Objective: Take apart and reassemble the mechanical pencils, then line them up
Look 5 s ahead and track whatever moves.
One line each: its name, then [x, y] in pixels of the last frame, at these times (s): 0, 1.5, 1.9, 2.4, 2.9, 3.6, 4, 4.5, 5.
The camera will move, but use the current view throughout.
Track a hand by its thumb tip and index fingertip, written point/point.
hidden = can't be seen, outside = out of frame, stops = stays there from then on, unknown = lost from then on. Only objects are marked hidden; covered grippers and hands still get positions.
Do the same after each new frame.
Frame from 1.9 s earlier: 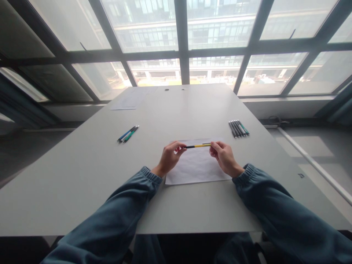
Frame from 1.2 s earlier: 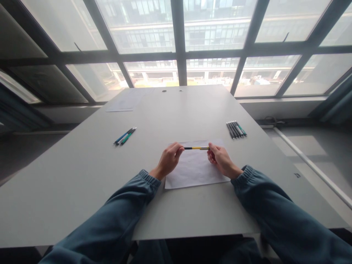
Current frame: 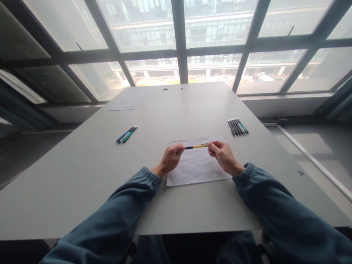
left hand: [184, 147]/[179, 156] [184, 145]/[184, 145] [187, 149]/[185, 143] [186, 147]/[185, 146] [186, 147]/[185, 147] [185, 146]/[183, 155] [181, 143]/[185, 144] [186, 147]/[186, 146] [186, 146]/[185, 150]

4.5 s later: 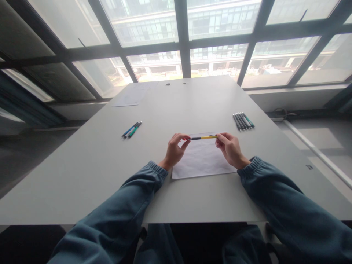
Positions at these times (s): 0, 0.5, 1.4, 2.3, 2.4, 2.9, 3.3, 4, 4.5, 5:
yellow and black pen barrel: [203, 138] [203, 138] [204, 138] [206, 138] [206, 138] [215, 132] [215, 128] [206, 138] stops
thin pen refill: hidden hidden hidden [192, 141] [192, 141] [192, 135] [190, 133] [197, 143] [199, 146] [201, 146]
left hand: [190, 141]/[190, 140] [190, 140]/[189, 143] [187, 139]/[187, 148] [194, 143]/[191, 142] [193, 143]/[190, 143] [186, 138]/[187, 139] [185, 136]/[185, 140] [193, 144]/[192, 145] [194, 146]/[194, 146] [194, 147]/[194, 147]
right hand: [217, 135]/[218, 138] [217, 135]/[218, 139] [219, 134]/[219, 138] [219, 134]/[220, 137] [219, 134]/[219, 137] [228, 129]/[228, 131] [227, 130]/[226, 130] [219, 140]/[214, 137] [206, 147]/[204, 145] [209, 145]/[208, 149]

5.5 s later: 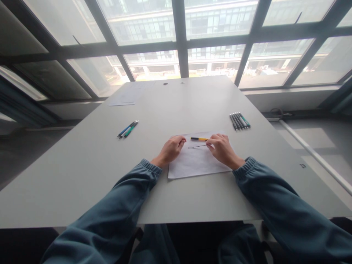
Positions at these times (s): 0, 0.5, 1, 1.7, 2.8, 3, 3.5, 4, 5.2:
left hand: [184, 142]/[186, 143] [187, 146]/[187, 145] [179, 134]/[183, 140] [179, 134]/[182, 139] [189, 148]/[190, 148] [189, 147]/[189, 149] [189, 145]/[188, 147] stops

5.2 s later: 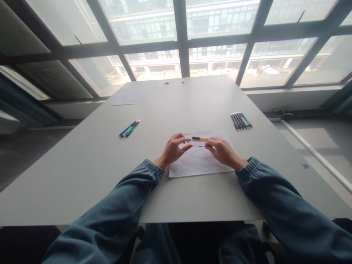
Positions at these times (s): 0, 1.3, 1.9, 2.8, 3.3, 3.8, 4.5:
yellow and black pen barrel: [202, 139] [202, 139] [202, 139] [202, 139] [206, 137] [212, 132] [204, 138]
thin pen refill: [200, 147] [200, 145] [199, 146] [195, 141] [190, 137] [188, 133] [189, 139]
left hand: [191, 144]/[191, 141] [190, 145]/[191, 144] [193, 146]/[194, 145] [189, 142]/[190, 143] [185, 138]/[186, 139] [181, 135]/[182, 137] [186, 140]/[186, 141]
right hand: [207, 146]/[206, 150] [208, 144]/[207, 148] [206, 145]/[205, 149] [216, 134]/[211, 134] [213, 138]/[212, 138] [220, 132]/[219, 133] [213, 137]/[212, 138]

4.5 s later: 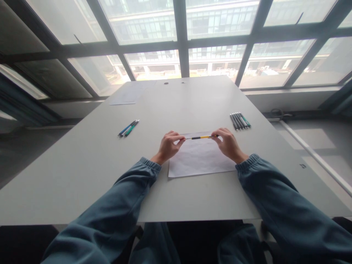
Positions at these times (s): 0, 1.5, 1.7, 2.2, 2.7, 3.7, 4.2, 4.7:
left hand: [185, 139]/[186, 141] [188, 140]/[187, 138] [187, 139]/[188, 137] [188, 139]/[187, 138] [188, 139]/[187, 138] [189, 141]/[186, 132] [187, 137]/[185, 145] [189, 141]/[188, 136]
right hand: [212, 137]/[211, 138] [210, 139]/[210, 140] [211, 138]/[210, 139] [210, 139]/[210, 140] [209, 140]/[209, 141] [210, 138]/[214, 147] stops

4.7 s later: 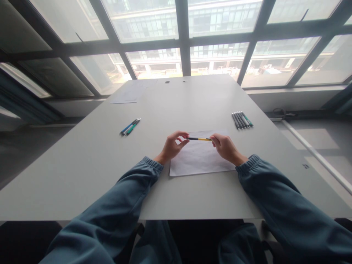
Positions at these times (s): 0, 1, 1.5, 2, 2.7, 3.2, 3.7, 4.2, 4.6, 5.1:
yellow and black pen barrel: [200, 139] [200, 140] [200, 140] [201, 140] [200, 140] [201, 139] [221, 137] [231, 139] [225, 135] [218, 140]
small pen tip cone: [188, 139] [188, 139] [187, 139] [187, 140] [188, 140] [188, 141] [213, 149] [220, 153] [211, 140] [203, 136]
white sheet of paper: [202, 153] [202, 153] [202, 153] [202, 153] [202, 153] [202, 153] [202, 153] [203, 154] [212, 158] [214, 158]
left hand: [190, 141]/[189, 136] [189, 139]/[188, 140] [185, 135]/[186, 141] [187, 138]/[185, 148] [189, 139]/[189, 144] [190, 140]/[188, 146] [183, 137]/[187, 136] [181, 139]/[185, 138] [189, 148]/[194, 143] [193, 159]/[197, 144]
right hand: [211, 137]/[215, 146] [211, 137]/[216, 146] [211, 137]/[216, 146] [211, 138]/[216, 146] [211, 137]/[215, 146] [214, 132]/[210, 136] [229, 121]/[226, 128] [239, 119]/[230, 128] [241, 119]/[218, 126] [205, 137]/[204, 136]

